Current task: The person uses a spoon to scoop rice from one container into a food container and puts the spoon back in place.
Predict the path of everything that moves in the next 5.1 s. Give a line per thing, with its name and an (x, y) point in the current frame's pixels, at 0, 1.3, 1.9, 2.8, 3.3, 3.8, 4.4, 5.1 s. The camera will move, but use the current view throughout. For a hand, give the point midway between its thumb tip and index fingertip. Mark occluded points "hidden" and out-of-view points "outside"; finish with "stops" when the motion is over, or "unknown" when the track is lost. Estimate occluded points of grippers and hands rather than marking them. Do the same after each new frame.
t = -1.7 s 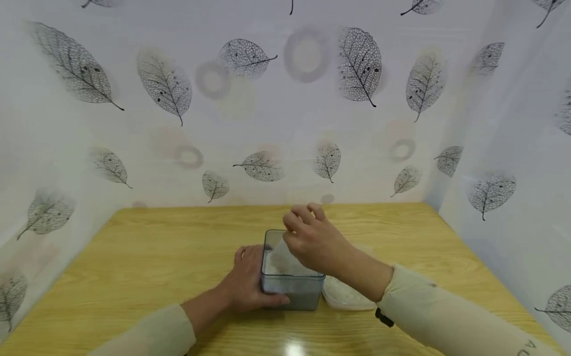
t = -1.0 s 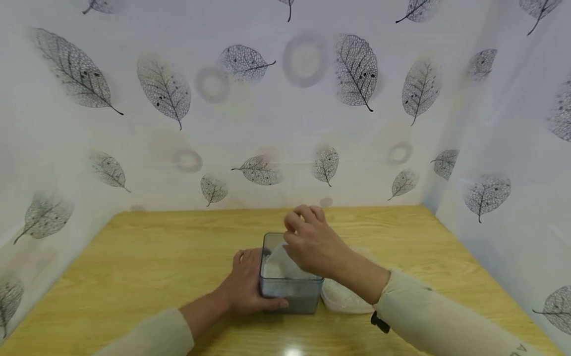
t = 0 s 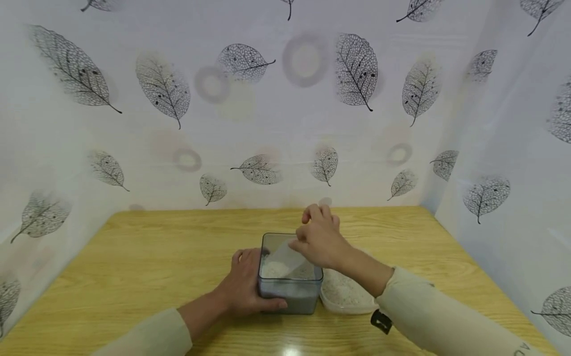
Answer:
translucent plastic scoop: (284, 259) (313, 236) (353, 241) (381, 271) (376, 259) (334, 231) (296, 261) (289, 267)
right hand: (297, 247) (337, 227) (375, 232) (396, 253) (386, 244) (356, 224) (308, 243) (303, 260)

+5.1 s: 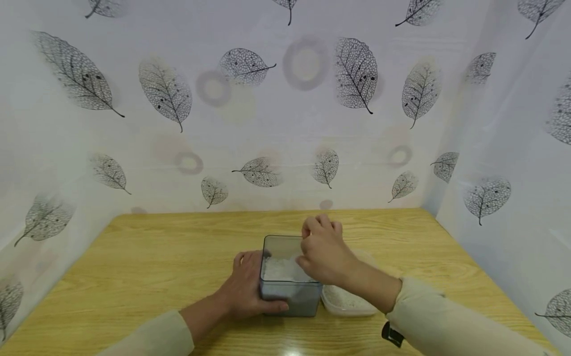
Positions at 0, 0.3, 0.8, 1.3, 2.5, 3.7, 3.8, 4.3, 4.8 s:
translucent plastic scoop: (290, 269) (288, 268) (286, 264) (290, 256) (337, 238) (372, 267) (369, 264) (350, 240) (311, 245)
right hand: (305, 262) (301, 263) (303, 257) (310, 245) (363, 238) (387, 256) (387, 251) (373, 232) (330, 235)

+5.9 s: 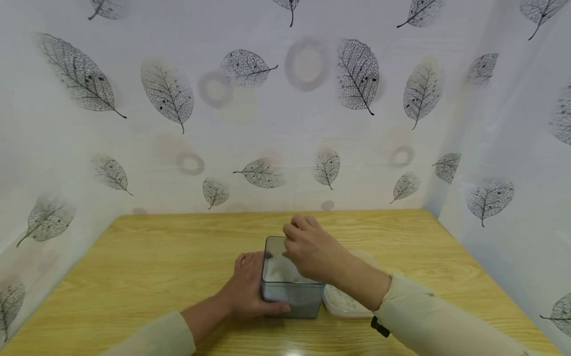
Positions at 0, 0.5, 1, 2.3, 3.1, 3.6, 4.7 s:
translucent plastic scoop: (283, 269) (282, 270) (283, 271) (294, 252) (349, 237) (383, 260) (338, 237)
right hand: (290, 253) (290, 258) (291, 261) (313, 240) (369, 231) (401, 252) (359, 222)

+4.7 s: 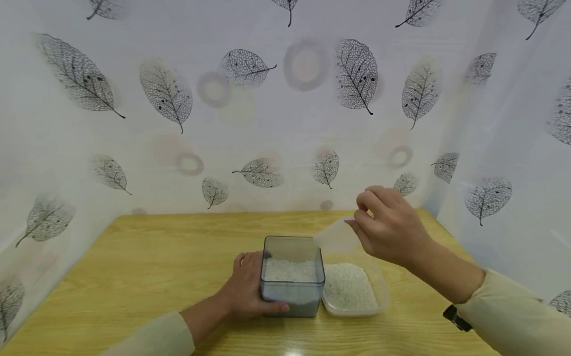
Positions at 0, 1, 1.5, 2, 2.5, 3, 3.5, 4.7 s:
translucent plastic scoop: (336, 236) (280, 268) (281, 268) (281, 267) (284, 264) (285, 259) (288, 254) (327, 231)
right hand: (357, 222) (292, 254) (290, 260) (292, 260) (296, 256) (301, 249) (306, 247) (355, 232)

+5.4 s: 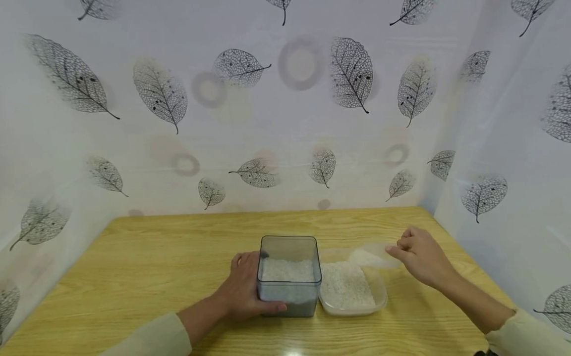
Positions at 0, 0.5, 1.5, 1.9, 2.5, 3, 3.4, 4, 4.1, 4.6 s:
translucent plastic scoop: (374, 256) (387, 259) (397, 273) (365, 245) (298, 250) (290, 265) (291, 268) (287, 268) stops
right hand: (397, 256) (410, 257) (416, 263) (389, 239) (310, 234) (294, 247) (291, 257) (290, 262) (290, 259) (291, 258)

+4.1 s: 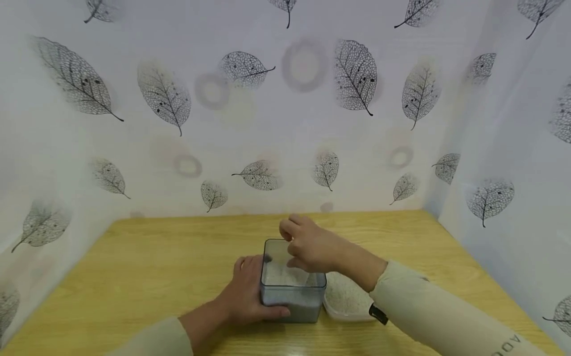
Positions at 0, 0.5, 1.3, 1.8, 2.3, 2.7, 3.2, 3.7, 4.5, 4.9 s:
translucent plastic scoop: (290, 272) (286, 272) (287, 267) (297, 255) (316, 246) (344, 244) (356, 265) (355, 271) (358, 262) (361, 251)
right hand: (294, 263) (295, 261) (303, 256) (317, 244) (338, 234) (364, 233) (375, 251) (372, 257) (369, 249) (370, 240)

